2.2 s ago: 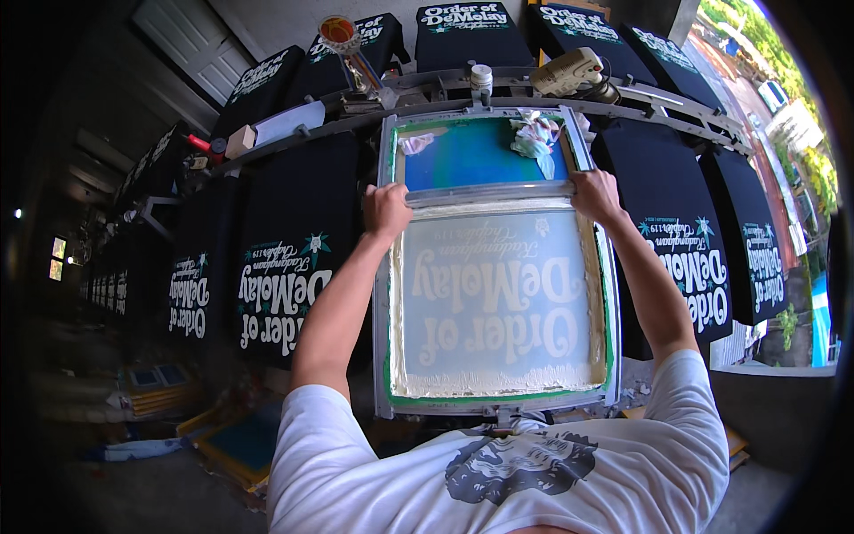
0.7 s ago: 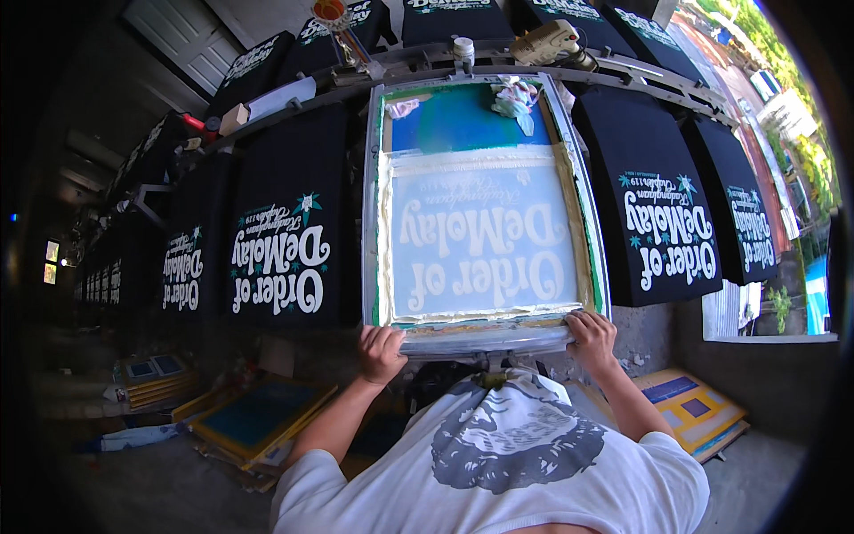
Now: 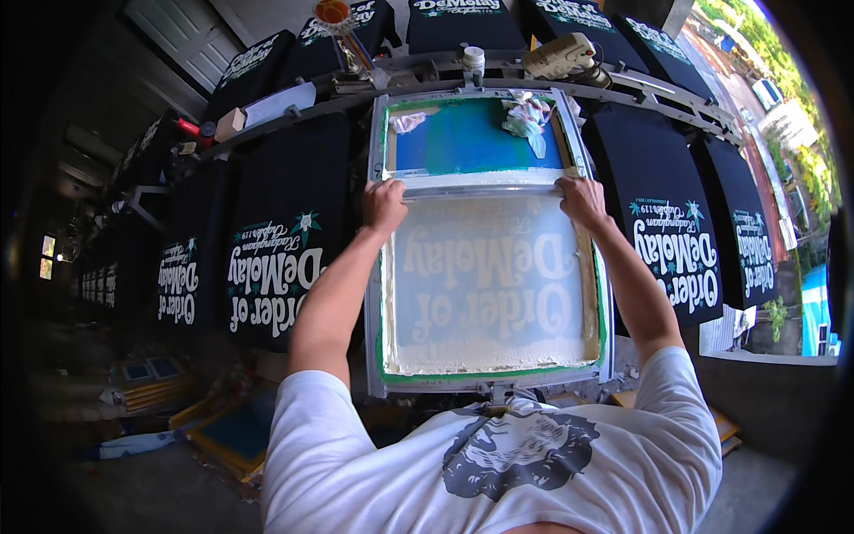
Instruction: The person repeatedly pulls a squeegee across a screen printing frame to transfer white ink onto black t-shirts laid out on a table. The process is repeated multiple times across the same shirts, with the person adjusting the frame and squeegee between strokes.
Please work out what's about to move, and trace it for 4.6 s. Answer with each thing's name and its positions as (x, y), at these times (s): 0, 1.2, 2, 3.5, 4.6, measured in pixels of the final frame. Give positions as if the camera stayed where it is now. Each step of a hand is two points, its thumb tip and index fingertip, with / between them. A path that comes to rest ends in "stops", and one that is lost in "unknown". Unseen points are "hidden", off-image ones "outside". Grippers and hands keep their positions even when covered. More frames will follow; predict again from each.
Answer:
long metal-handled squeegee: (480, 188) (486, 324) (487, 263) (657, 358) (657, 358)
left hand: (395, 192)/(400, 193) (392, 338)/(398, 336) (400, 270)/(405, 268) (358, 359)/(358, 348) (368, 334)/(379, 345)
right hand: (570, 195)/(561, 188) (585, 325)/(579, 318) (578, 263)/(571, 255) (604, 360)/(609, 336) (637, 333)/(629, 337)

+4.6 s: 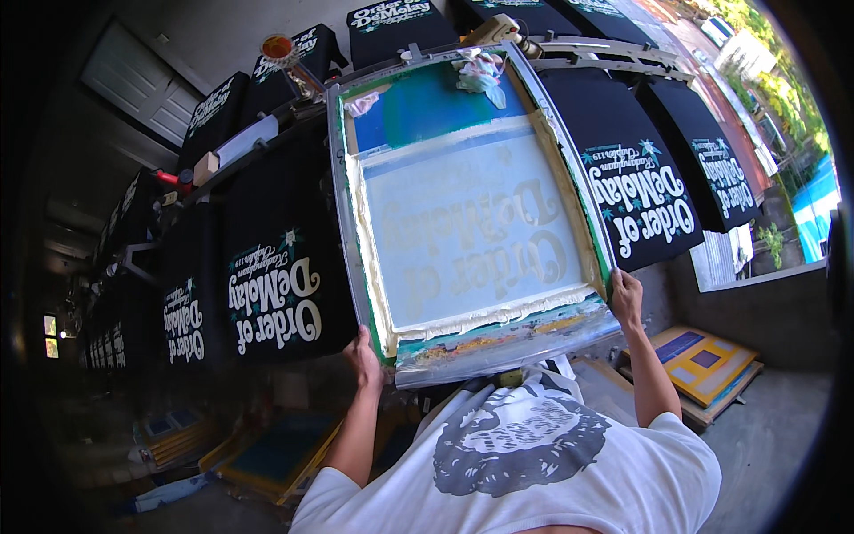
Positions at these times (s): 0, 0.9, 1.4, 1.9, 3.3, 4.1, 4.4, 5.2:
aluminium screen printing frame: (460, 207) (617, 183) (619, 182) (612, 180) stops
long metal-handled squeegee: (507, 352) (507, 352) (507, 352) (507, 352) (645, 210) (618, 135) (651, 206) (622, 128)
left hand: (362, 324)/(375, 333) (559, 289)/(568, 301) (566, 277)/(571, 286) (565, 272)/(568, 294) (590, 224)/(596, 219) (559, 140)/(560, 140) (591, 222)/(596, 220) (559, 131)/(562, 130)
right hand: (616, 269)/(610, 276) (713, 233)/(708, 241) (711, 232)/(705, 239) (707, 229)/(702, 236) (684, 199)/(683, 196) (659, 137)/(653, 135) (685, 199)/(681, 197) (659, 133)/(651, 129)

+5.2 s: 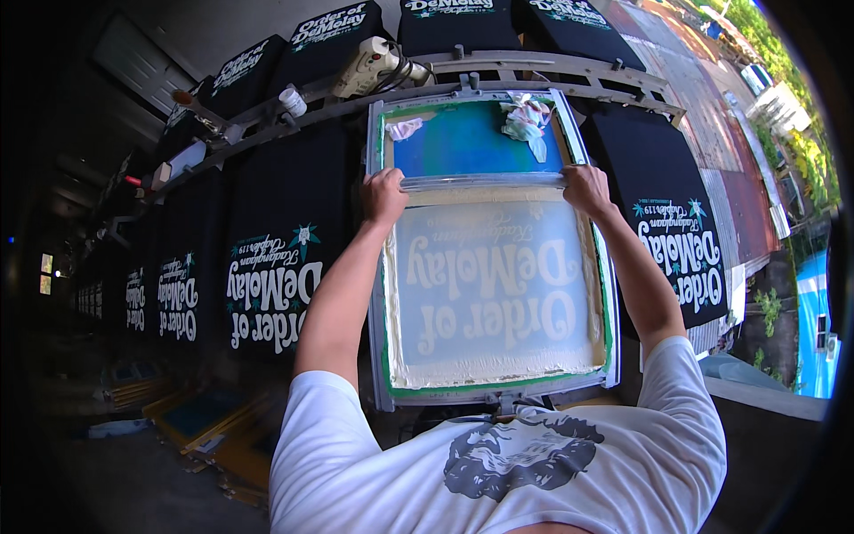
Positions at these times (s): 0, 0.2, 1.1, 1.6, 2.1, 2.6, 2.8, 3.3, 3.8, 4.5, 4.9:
aluminium screen printing frame: (488, 243) (488, 243) (488, 243) (488, 243) (488, 243) (488, 243) (488, 243) (489, 245) (490, 248) (584, 218) (655, 237)
long metal-handled squeegee: (483, 183) (484, 198) (484, 213) (491, 262) (494, 378) (493, 362) (494, 366) (639, 354) stops
left hand: (394, 186)/(398, 185) (396, 202)/(399, 201) (393, 229)/(399, 226) (401, 272)/(403, 269) (409, 390)/(412, 388) (405, 390)/(410, 389) (403, 395)/(411, 390) (371, 335)/(380, 348) (369, 340)/(379, 358) (474, 319)/(480, 340) (585, 328)/(587, 351)
right hand: (573, 187)/(564, 180) (574, 201)/(567, 195) (581, 216)/(570, 209) (583, 256)/(575, 248) (584, 378)/(582, 363) (592, 376)/(589, 365) (587, 385)/(584, 367) (616, 323)/(608, 321) (623, 323)/(615, 327) (698, 302)/(687, 304) (736, 301)/(729, 309)

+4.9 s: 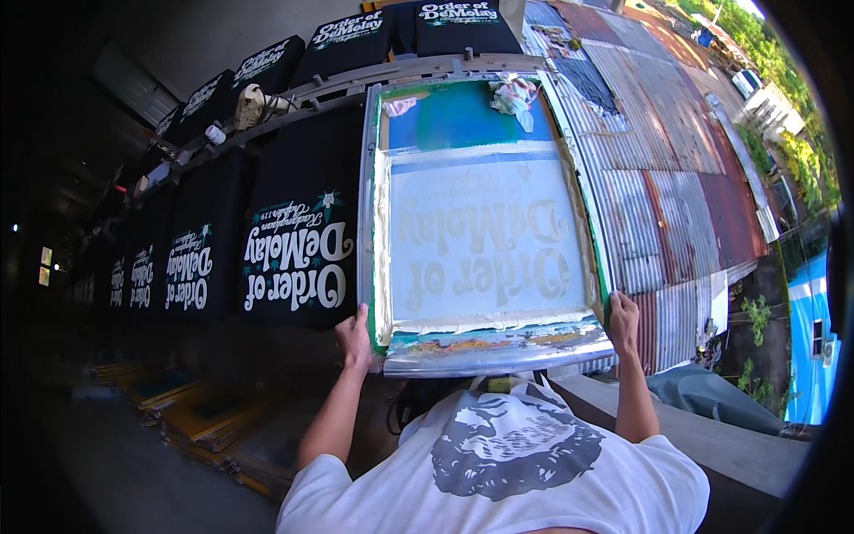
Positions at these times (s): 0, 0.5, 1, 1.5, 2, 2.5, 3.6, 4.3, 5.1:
long metal-handled squeegee: (499, 356) (499, 356) (499, 356) (499, 356) (503, 346) (493, 248) (495, 308) (480, 167) (496, 291)
left hand: (361, 304)/(368, 326) (379, 305)/(384, 327) (388, 298)/(388, 323) (394, 299)/(386, 318) (429, 353)/(436, 336) (421, 239)/(426, 236) (417, 300)/(420, 294) (404, 163)/(408, 161) (423, 319)/(429, 308)
right hand: (614, 293)/(605, 303) (620, 294)/(614, 304) (621, 286)/(616, 293) (614, 288)/(612, 296) (597, 346)/(589, 322) (577, 234)/(571, 225) (587, 285)/(584, 283) (560, 162)/(551, 157) (575, 229)/(568, 230)

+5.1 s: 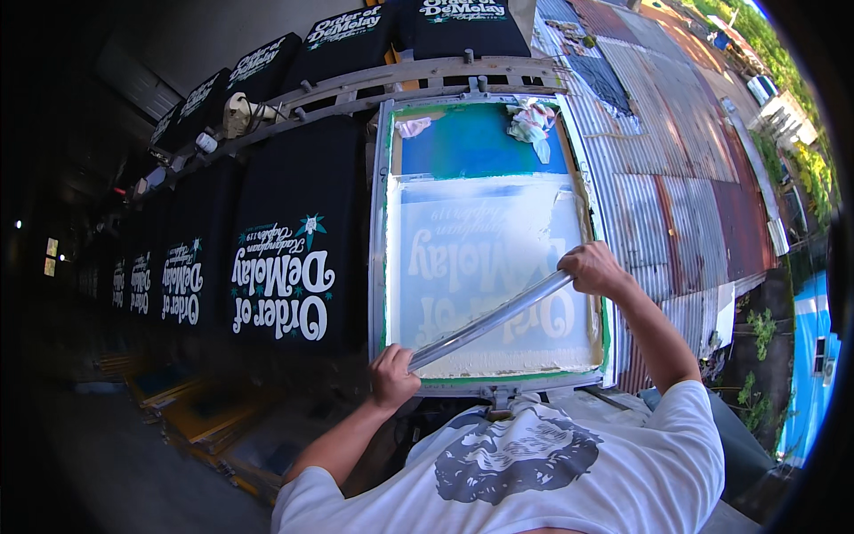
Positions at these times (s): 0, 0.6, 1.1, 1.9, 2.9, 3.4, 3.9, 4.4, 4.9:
long metal-handled squeegee: (490, 320) (487, 202) (493, 357) (489, 369) (481, 178) (492, 299) (491, 354) (493, 374) (386, 401)
left hand: (403, 360)/(409, 350) (403, 203)/(406, 202) (404, 362)/(408, 358) (400, 377)/(405, 371) (396, 179)/(400, 178) (401, 302)/(406, 300) (401, 367)/(407, 363) (400, 388)/(411, 380) (375, 326)/(376, 341)
right hand: (577, 267)/(570, 267) (578, 204)/(570, 199) (584, 352)/(580, 340) (581, 376)/(577, 362) (570, 179)/(561, 173) (587, 295)/(580, 290) (587, 365)/(583, 354) (586, 390)/(582, 368) (616, 324)/(606, 333)

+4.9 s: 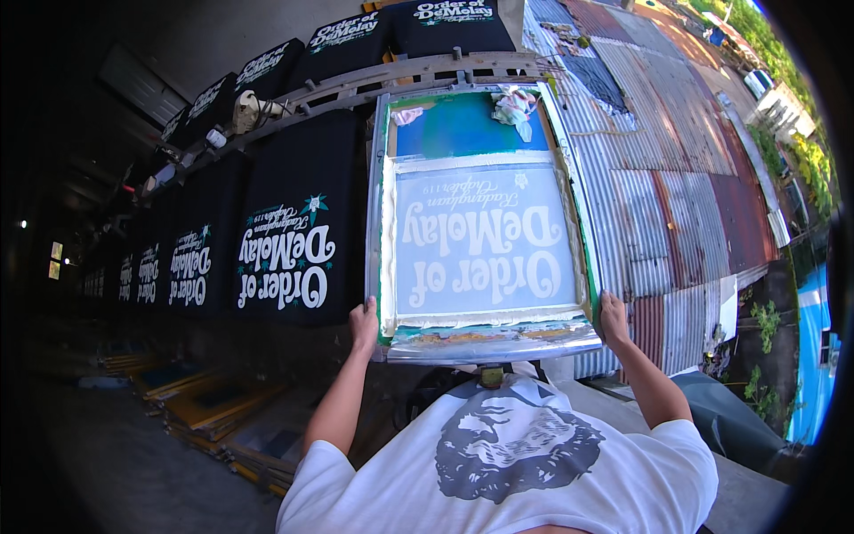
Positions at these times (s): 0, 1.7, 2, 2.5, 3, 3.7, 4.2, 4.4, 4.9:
aluminium screen printing frame: (480, 218) (329, 246) (284, 256) (218, 311) (174, 325) (140, 329) (130, 320) (128, 313) (118, 295)
left hand: (373, 296)/(375, 312) (259, 350)/(270, 358) (242, 372)/(254, 379) (223, 413)/(233, 411) (188, 411)/(196, 410) (153, 396)/(158, 396) (137, 379)/(142, 379) (133, 368)/(137, 367) (120, 346)/(124, 345)
right hand: (605, 290)/(596, 301) (464, 292)/(464, 290) (407, 266)/(410, 273) (276, 263)/(287, 266) (197, 270)/(206, 276) (146, 281)/(152, 284) (134, 279)/(138, 281) (131, 273)/(135, 276) (120, 256)/(125, 258)

